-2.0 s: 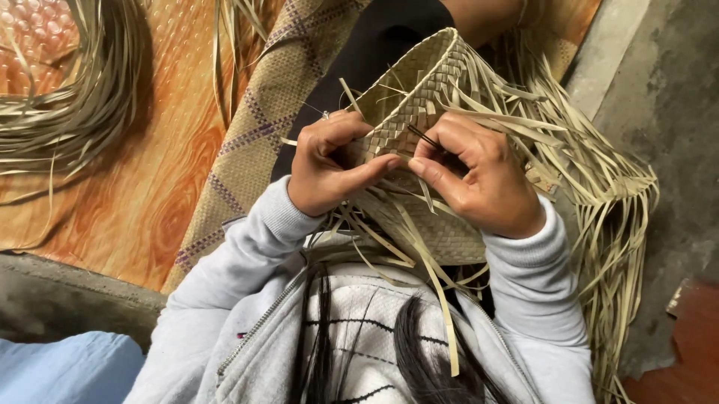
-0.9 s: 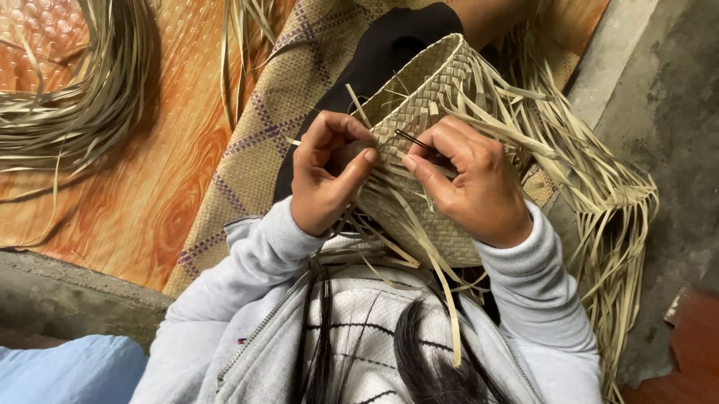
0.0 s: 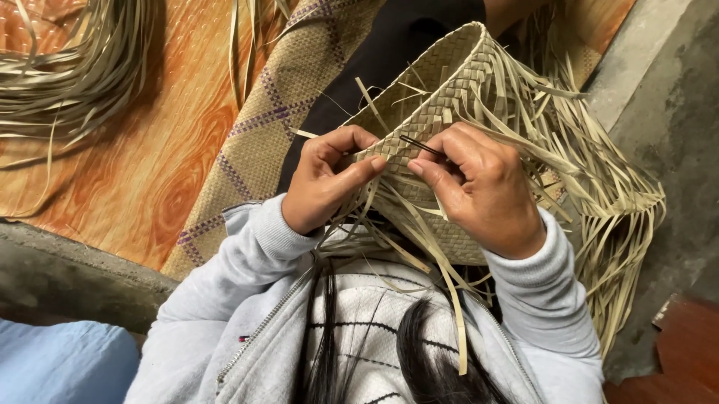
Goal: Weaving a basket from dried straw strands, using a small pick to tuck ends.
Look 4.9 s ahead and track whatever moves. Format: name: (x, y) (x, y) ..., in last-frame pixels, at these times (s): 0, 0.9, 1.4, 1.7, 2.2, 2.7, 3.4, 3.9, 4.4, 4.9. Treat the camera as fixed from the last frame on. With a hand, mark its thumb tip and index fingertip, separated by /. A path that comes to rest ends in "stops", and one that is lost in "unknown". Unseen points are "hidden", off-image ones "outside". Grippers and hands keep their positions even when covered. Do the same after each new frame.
partly woven straw basket: (449, 132) (450, 131) (453, 133) (452, 133) (446, 133) (445, 132) (438, 141) (435, 145) (433, 143) (428, 140)
small dark-handled metal pick: (430, 150) (429, 150) (428, 154) (425, 155) (426, 160) (429, 160) (594, 83) (630, 33) (446, 159) (628, 25)
left hand: (379, 166)/(380, 156) (395, 176)/(384, 152) (377, 160)/(388, 155) (385, 164)/(386, 155) (380, 165)/(383, 165) (380, 171)/(386, 165) (396, 157)/(409, 165) (404, 160)/(411, 169) (407, 165)/(415, 172) (409, 165)/(402, 161)
right hand: (413, 162)/(427, 165) (415, 164)/(427, 165) (418, 166)/(429, 169) (420, 168)/(431, 170) (418, 172)/(427, 172) (423, 173)/(432, 170) (477, 127)/(454, 128) (500, 138)/(479, 140) (461, 130)/(488, 138) (450, 112)/(479, 146)

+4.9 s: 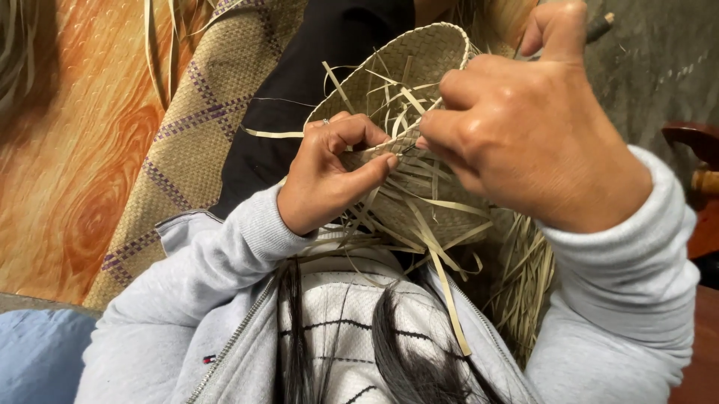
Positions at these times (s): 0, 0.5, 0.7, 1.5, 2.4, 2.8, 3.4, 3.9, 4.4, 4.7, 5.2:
partly woven straw basket: (410, 137) (412, 139) (413, 139) (431, 134) (443, 137) (445, 134) (446, 134) (448, 132) (445, 132) (442, 139) (432, 149)
small dark-handled metal pick: (593, 30) (569, 38) (568, 60) (463, 174) (445, 162) (440, 167) (439, 167) (439, 165) (431, 174) (536, 109) (498, 110)
left hand: (392, 162)/(383, 159) (395, 163)/(385, 161) (388, 157)/(378, 155) (395, 151)/(389, 151) (396, 168)/(406, 158) (402, 182)/(404, 165) (403, 188)/(406, 174) (399, 192)/(400, 182) (388, 185)/(381, 186) (388, 191)/(387, 183) (391, 201)/(379, 201)
right hand: (431, 109)/(462, 141) (432, 109)/(443, 135) (434, 109)/(445, 138) (435, 168)/(462, 168) (437, 168)/(442, 166) (430, 170)/(433, 171) (423, 173)/(430, 171) (415, 177)/(426, 177) (398, 182)/(410, 170) (430, 143)/(423, 160) (434, 145)/(442, 167)

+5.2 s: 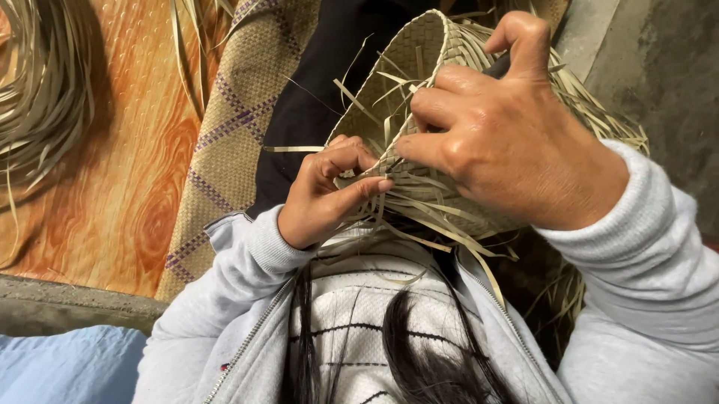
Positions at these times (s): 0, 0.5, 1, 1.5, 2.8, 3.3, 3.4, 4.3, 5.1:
partly woven straw basket: (427, 126) (433, 136) (437, 139) (431, 128) (451, 105) (452, 112) (453, 111) (464, 101) (464, 95)
small dark-handled metal pick: (498, 67) (406, 177) (415, 178) (470, 62) (430, 169) (433, 183) (437, 183) (429, 146) (437, 117)
left hand: (390, 187)/(379, 188) (398, 200)/(384, 196) (399, 205)/(387, 198) (396, 196)/(384, 192) (377, 165)/(377, 147) (323, 84)/(330, 96) (275, 70)/(286, 76) (378, 156)/(382, 139) (366, 127)/(379, 139)
right hand: (425, 122)/(436, 146) (432, 132)/(447, 162) (436, 158)/(432, 172) (429, 136)/(437, 163) (414, 149)/(429, 150) (414, 159)/(423, 171) (418, 159)/(424, 168) (428, 135)/(432, 144) (410, 124)/(434, 127)

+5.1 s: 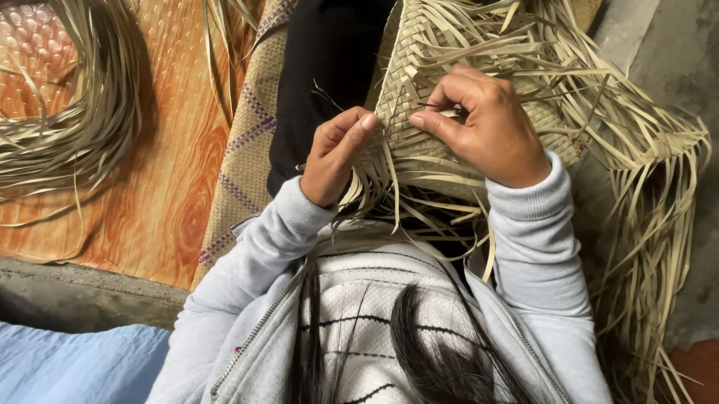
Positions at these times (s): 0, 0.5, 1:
small dark-handled metal pick: (440, 108) (451, 119) (452, 121)
left hand: (368, 123)/(382, 133) (368, 132)/(380, 142) (382, 149)/(382, 149)

